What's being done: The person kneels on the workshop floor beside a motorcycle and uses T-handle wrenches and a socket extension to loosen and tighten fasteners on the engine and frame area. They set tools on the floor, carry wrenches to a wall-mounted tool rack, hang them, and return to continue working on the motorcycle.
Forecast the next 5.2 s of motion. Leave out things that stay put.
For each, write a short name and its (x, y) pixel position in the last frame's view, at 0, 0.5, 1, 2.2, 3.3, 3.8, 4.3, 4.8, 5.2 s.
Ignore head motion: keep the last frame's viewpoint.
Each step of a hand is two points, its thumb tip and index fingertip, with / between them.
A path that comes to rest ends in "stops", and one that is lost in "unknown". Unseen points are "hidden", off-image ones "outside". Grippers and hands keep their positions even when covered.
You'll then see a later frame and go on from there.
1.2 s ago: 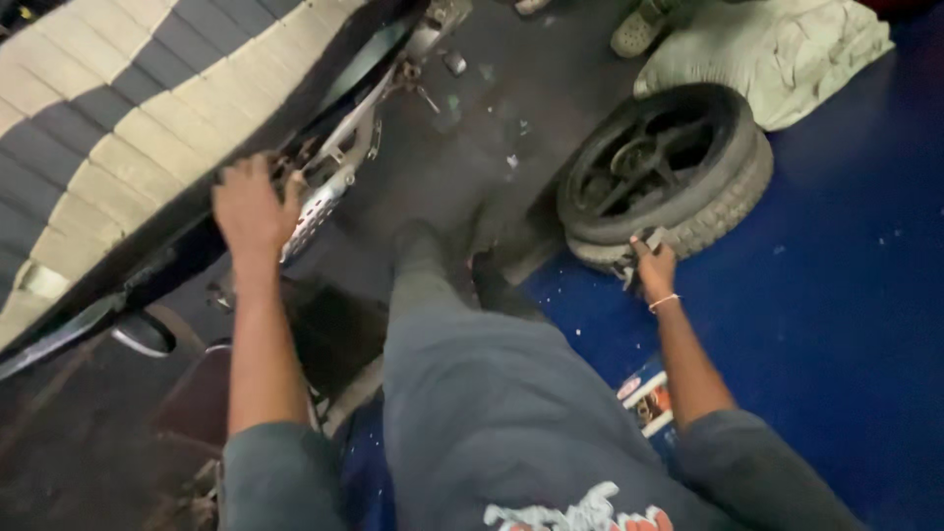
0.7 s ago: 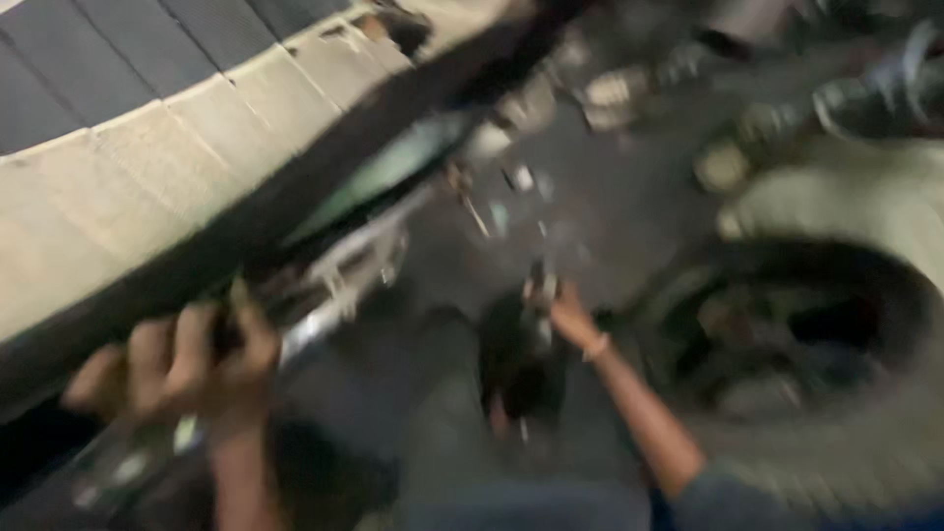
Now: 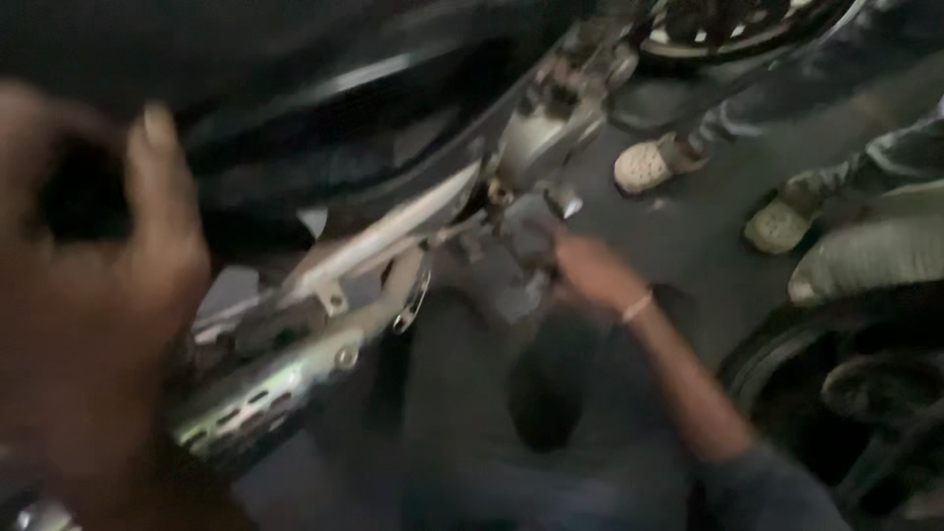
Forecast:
small metal hand tool: (540, 265) (535, 259) (534, 255) (635, 135) (545, 260) (536, 265) (590, 215) (539, 255) (531, 255)
left hand: (150, 204)/(137, 214) (172, 175)/(151, 191) (187, 163)/(154, 163) (207, 188)/(184, 152) (202, 213)/(177, 158) (207, 216)/(177, 160) (196, 212)/(162, 156) (182, 219)/(144, 167) (187, 218)/(147, 169)
right hand: (554, 286)/(535, 265) (564, 281)/(556, 266) (565, 289)/(560, 260) (646, 128)/(639, 126) (569, 269)/(527, 243) (570, 281)/(520, 244) (574, 183)/(602, 113) (561, 250)/(514, 229) (559, 268)/(511, 230)

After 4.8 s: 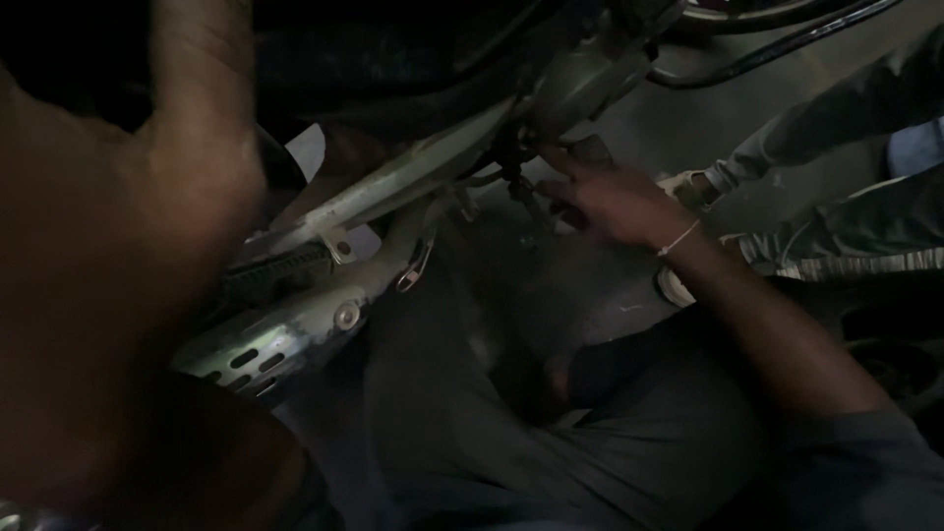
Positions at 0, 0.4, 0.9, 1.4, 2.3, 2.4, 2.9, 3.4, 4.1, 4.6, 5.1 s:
small metal hand tool: (561, 215) (554, 214) (550, 209) hidden hidden hidden hidden (584, 171) (579, 185) (576, 193) hidden
left hand: (164, 97)/(108, 1) (171, 98)/(112, 6) (169, 99)/(124, 6) (209, 94)/(158, 13) (190, 21)/outside (192, 27)/outside (215, 44)/outside (234, 52)/outside (275, 94)/outside (274, 94)/outside outside
right hand: (585, 211)/(536, 184) (584, 230)/(534, 184) (574, 226)/(532, 176) (529, 156)/(525, 142) (511, 138)/(533, 139) (511, 136)/(537, 147) (526, 121)/(533, 111) (573, 128)/(578, 121) (569, 150)/(573, 143) (560, 167)/(559, 161) (566, 178)/(582, 174)

